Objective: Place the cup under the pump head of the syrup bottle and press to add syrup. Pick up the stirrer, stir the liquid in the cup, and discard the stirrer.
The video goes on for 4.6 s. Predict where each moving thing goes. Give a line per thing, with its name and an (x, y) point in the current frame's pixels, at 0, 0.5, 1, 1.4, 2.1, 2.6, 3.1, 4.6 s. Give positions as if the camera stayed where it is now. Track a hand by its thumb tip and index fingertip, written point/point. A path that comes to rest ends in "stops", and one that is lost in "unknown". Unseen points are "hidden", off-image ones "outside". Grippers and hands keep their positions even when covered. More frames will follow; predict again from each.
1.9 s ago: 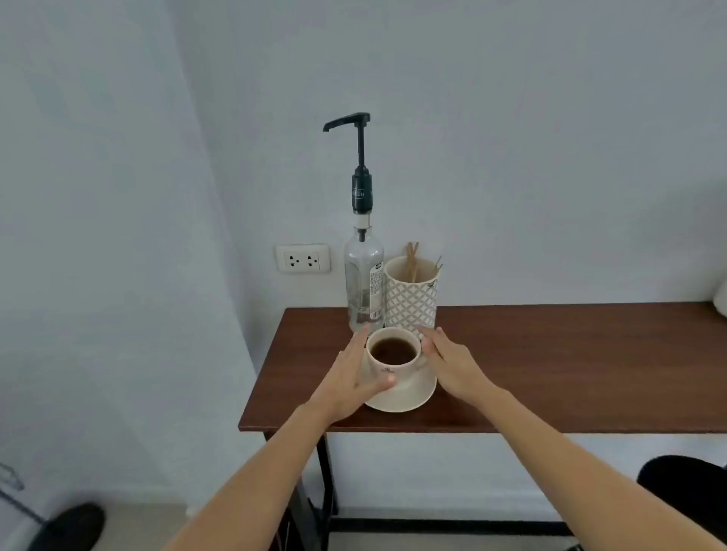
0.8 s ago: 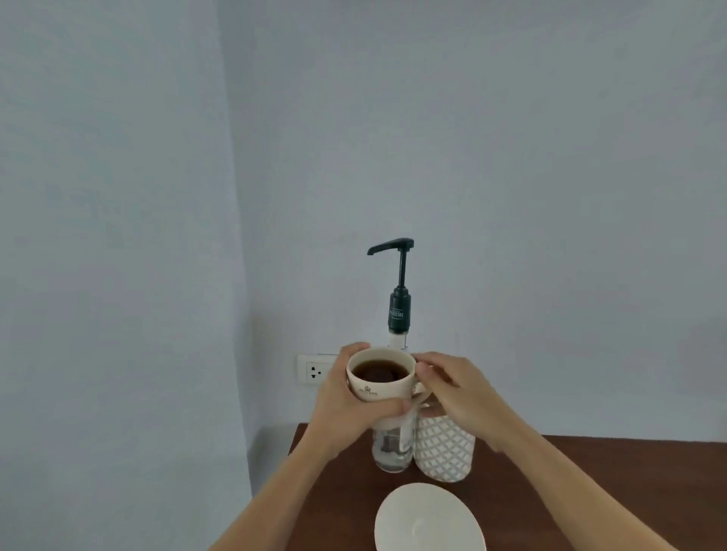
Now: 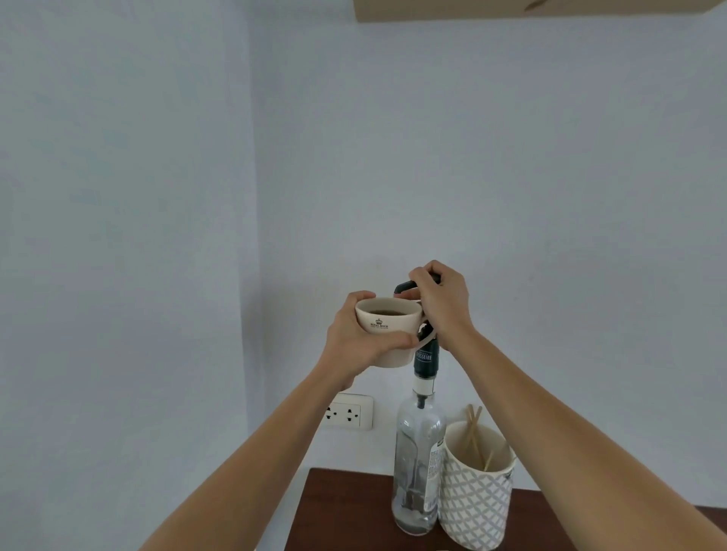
white cup of coffee: (389, 329) (390, 330) (390, 335) (389, 339) (393, 331) (392, 333) (390, 338) outside
left hand: (419, 342)/(382, 299) (420, 342)/(382, 301) (420, 347)/(382, 304) (421, 349)/(382, 307) (423, 340)/(384, 299) (423, 342)/(384, 302) (422, 347)/(383, 308) outside/(457, 545)
right hand: (414, 280)/(415, 288) (419, 279)/(422, 291) (418, 285)/(421, 297) (417, 286)/(420, 298) (417, 276)/(422, 289) (418, 281)/(422, 293) (419, 291)/(420, 300) outside/(475, 550)

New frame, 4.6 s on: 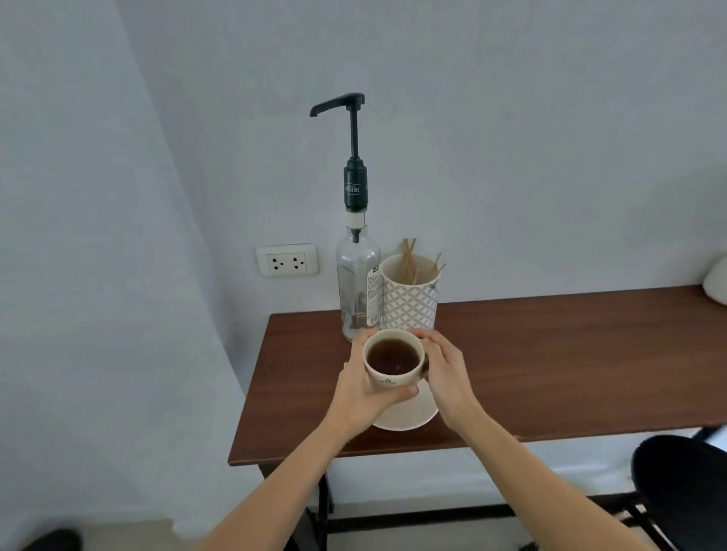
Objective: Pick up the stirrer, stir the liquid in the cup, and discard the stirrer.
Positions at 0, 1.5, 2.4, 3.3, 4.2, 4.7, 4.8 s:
wooden stirrer: hidden (391, 342) (409, 340) (408, 335) (391, 331) (403, 341) (391, 331)
right hand: (425, 344)/(404, 338) (397, 313)/(401, 333) (402, 308)/(413, 326) (402, 302)/(412, 324) (391, 305)/(397, 327) (399, 304)/(409, 330) (393, 307)/(395, 329)

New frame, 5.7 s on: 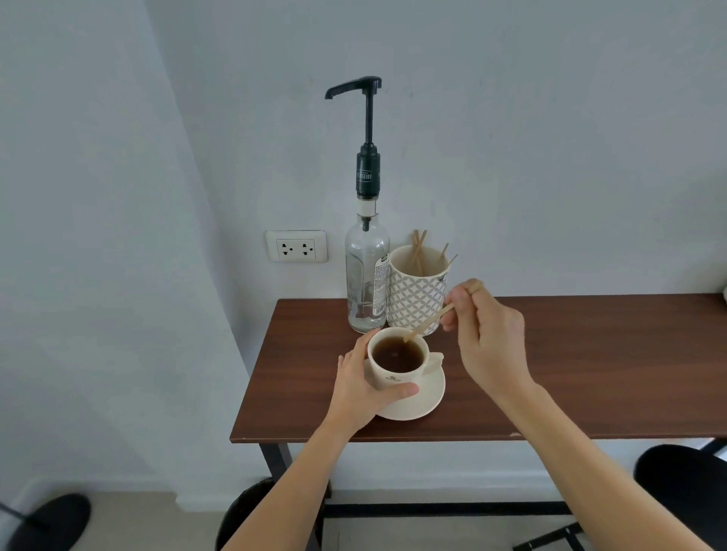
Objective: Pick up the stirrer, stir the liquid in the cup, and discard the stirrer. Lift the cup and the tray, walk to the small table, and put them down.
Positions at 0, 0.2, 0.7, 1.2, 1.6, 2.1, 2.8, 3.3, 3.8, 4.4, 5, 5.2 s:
white cup of coffee: (398, 359) (398, 359) (403, 360) (403, 360) (403, 360) (403, 360) (403, 360) (399, 372) (402, 408) (360, 488) hidden hidden
white saucer: (407, 392) (407, 392) (407, 392) (407, 392) (407, 392) (407, 392) (407, 392) (400, 403) (402, 437) (371, 510) outside hidden
wooden stirrer: (442, 312) (450, 308) (396, 287) (169, 419) (195, 471) hidden hidden hidden hidden hidden hidden hidden
left hand: (422, 388)/(390, 331) (423, 388)/(392, 332) (279, 337)/(261, 305) (156, 364)/(148, 342) (167, 369)/(155, 343) (160, 357)/(145, 334) (373, 381)/(360, 346) (379, 397)/(370, 355) (377, 434)/(372, 383) (330, 538)/(309, 474) unknown
right hand: (463, 288)/(450, 304) (472, 283)/(459, 299) (447, 271)/(421, 281) (177, 410)/(170, 416) (227, 445)/(232, 447) (178, 390)/(177, 390) (440, 379)/(438, 379) (431, 395)/(436, 393) (418, 457)/(439, 415) (407, 530)/(400, 457) unknown

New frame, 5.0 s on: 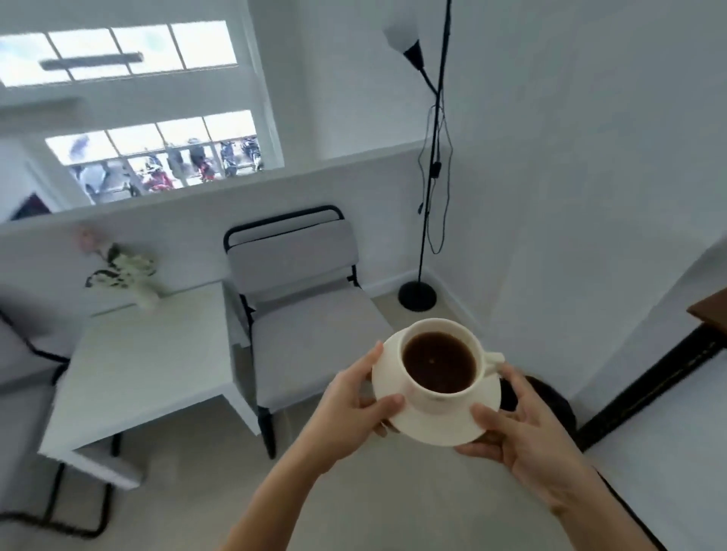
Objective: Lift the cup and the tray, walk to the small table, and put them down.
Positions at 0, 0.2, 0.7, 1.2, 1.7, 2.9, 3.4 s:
white cup of coffee: (438, 365) (312, 375) (95, 382) (57, 334) (80, 335) (137, 371) (135, 370)
white saucer: (436, 393) (318, 403) (119, 404) (76, 352) (93, 347) (145, 378) (144, 376)
left hand: (401, 399)/(385, 341) (271, 419)/(261, 360) (65, 423)/(44, 386) (32, 361)/(13, 339) (62, 349)/(56, 328) (122, 381)/(118, 366) (124, 380)/(119, 363)
right hand: (468, 417)/(480, 357) (336, 427)/(352, 360) (128, 402)/(138, 356) (82, 346)/(90, 317) (92, 345)/(109, 321) (150, 375)/(161, 357) (148, 372)/(155, 355)

